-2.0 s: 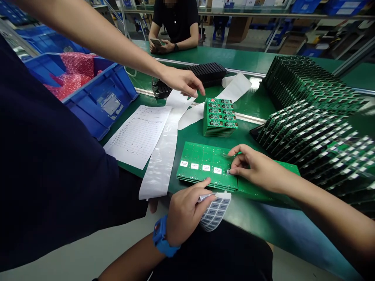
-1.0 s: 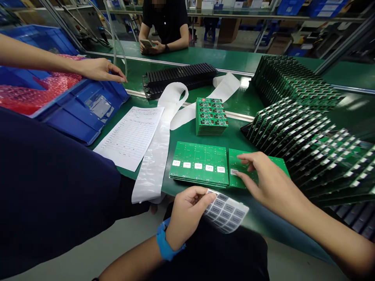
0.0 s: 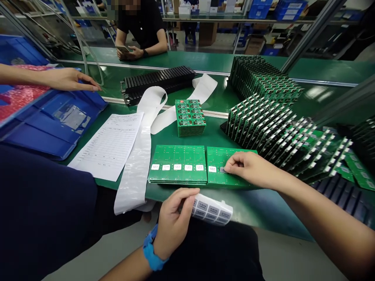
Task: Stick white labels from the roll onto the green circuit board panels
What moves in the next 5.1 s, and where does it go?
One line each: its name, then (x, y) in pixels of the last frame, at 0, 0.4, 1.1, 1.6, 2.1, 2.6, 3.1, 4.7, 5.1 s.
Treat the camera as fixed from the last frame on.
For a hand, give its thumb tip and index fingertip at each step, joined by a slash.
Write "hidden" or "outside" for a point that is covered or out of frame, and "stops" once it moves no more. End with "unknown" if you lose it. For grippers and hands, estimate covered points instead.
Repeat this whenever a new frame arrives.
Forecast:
white label sheet: (212, 211) (209, 205) (219, 205) (223, 213) (224, 214) (224, 220) (221, 216) (228, 209) (156, 200)
left hand: (191, 198)/(197, 192) (202, 201)/(200, 184) (210, 195)/(213, 192) (214, 197)/(216, 202) (214, 197)/(213, 204) (220, 202)/(221, 206) (216, 197)/(219, 201) (211, 198)/(223, 186) (127, 175)/(136, 174)
right hand: (226, 168)/(229, 174) (240, 163)/(237, 157) (236, 184)/(233, 175) (230, 211)/(223, 196) (239, 209)/(229, 205) (251, 167)/(252, 173) (264, 166)/(257, 159) (248, 190)/(243, 184) (274, 170)/(252, 165)

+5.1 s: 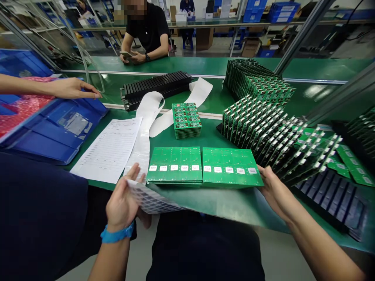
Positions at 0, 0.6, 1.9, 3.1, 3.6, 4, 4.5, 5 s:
white label sheet: (154, 200) (149, 207) (232, 250) (229, 238) (224, 233) (219, 228) (214, 229) (211, 226)
green circuit board panel: (230, 166) (233, 188) (230, 184) stops
green circuit board panel: (175, 163) (172, 178) stops
left hand: (126, 176)/(134, 175) (119, 189)/(130, 187) (221, 222)/(218, 235) (220, 214)/(221, 225) (220, 218)/(225, 210) (211, 207)/(214, 212) (211, 211)/(214, 206) (207, 206)/(212, 202)
right hand: (265, 168)/(246, 165) (258, 189)/(262, 173) (261, 170)/(263, 176) (244, 173)/(242, 171) (230, 218)/(234, 228) (230, 224)/(224, 211) (227, 167)/(232, 172) (223, 164)/(217, 156)

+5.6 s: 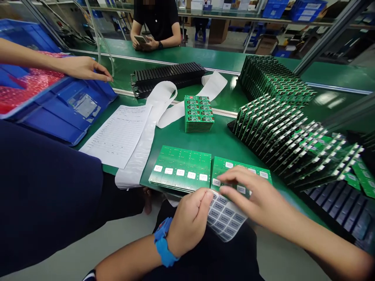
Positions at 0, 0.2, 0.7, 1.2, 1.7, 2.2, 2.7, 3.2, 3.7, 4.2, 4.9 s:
white label sheet: (225, 216) (224, 220) (221, 231) (219, 239) (196, 223) (193, 210) (191, 208) (184, 207) (180, 208) stops
left hand: (210, 194)/(217, 205) (208, 193)/(207, 213) (215, 202)/(221, 201) (209, 209)/(215, 216) (190, 196)/(193, 205) (182, 203)/(192, 191) (182, 189)/(187, 190) (177, 187)/(179, 195) (176, 189)/(180, 189) (169, 187)/(177, 192) (163, 187)/(168, 202)
right hand: (224, 184)/(220, 181) (215, 196)/(219, 204) (217, 161)/(221, 167) (215, 153)/(211, 146) (206, 157)/(198, 152) (201, 201)/(206, 210) (200, 200)/(196, 189) (202, 194)/(190, 195) (194, 158)/(197, 163) (184, 151)/(179, 144) (164, 186)/(168, 189)

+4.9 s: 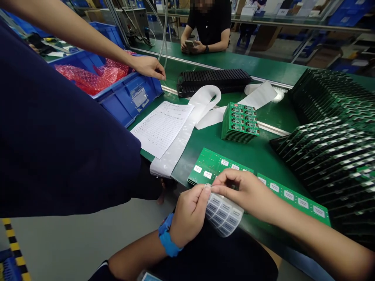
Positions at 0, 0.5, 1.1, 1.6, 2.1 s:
white label sheet: (223, 213) (221, 218) (221, 220) (221, 221) (210, 228)
green circuit board panel: (220, 171) (220, 171) (220, 171) (220, 171) (244, 163)
left hand: (207, 188)/(208, 205) (209, 191)/(217, 195) (210, 194)/(217, 201) (210, 195)/(216, 203) (191, 206)/(200, 208)
right hand: (212, 189)/(214, 193) (214, 155)/(218, 160) (210, 150)/(206, 141) (215, 152)/(212, 150) (262, 212)/(275, 183)

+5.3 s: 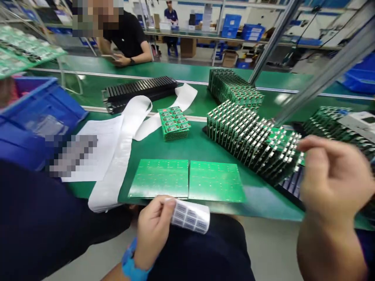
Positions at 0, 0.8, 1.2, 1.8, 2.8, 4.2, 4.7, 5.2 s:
white label sheet: (190, 216) (199, 218) (197, 217) (202, 226) (199, 221) (199, 229) (198, 231) (195, 218)
left hand: (167, 201)/(172, 207) (188, 200)/(193, 202) (187, 201)/(193, 200) (196, 209)/(199, 212) (195, 204)/(198, 205) (190, 206)/(198, 200) (191, 207)/(198, 200) (181, 202)/(190, 200)

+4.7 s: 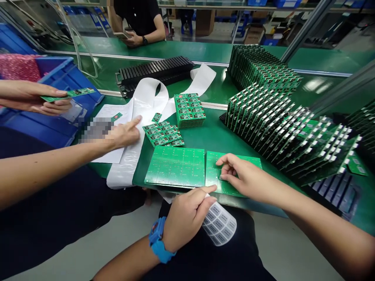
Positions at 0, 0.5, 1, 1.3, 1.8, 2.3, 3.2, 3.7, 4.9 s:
white label sheet: (219, 222) (217, 211) (214, 213) (210, 208) (210, 219) (209, 218) (211, 207) (212, 219) (218, 223)
left hand: (211, 198)/(218, 192) (202, 192)/(211, 191) (203, 194)/(206, 197) (199, 193)/(203, 193) (209, 207)/(213, 203) (208, 204)/(213, 202) (197, 194)/(209, 186) (200, 196)/(201, 210) (212, 201)/(217, 204)
right hand: (226, 175)/(218, 167) (223, 208)/(223, 199) (220, 206)/(210, 193) (222, 197)/(220, 203) (209, 173)/(213, 181) (218, 167)/(217, 162) (215, 166)/(210, 162) (207, 198)/(205, 203) (234, 156)/(226, 150)

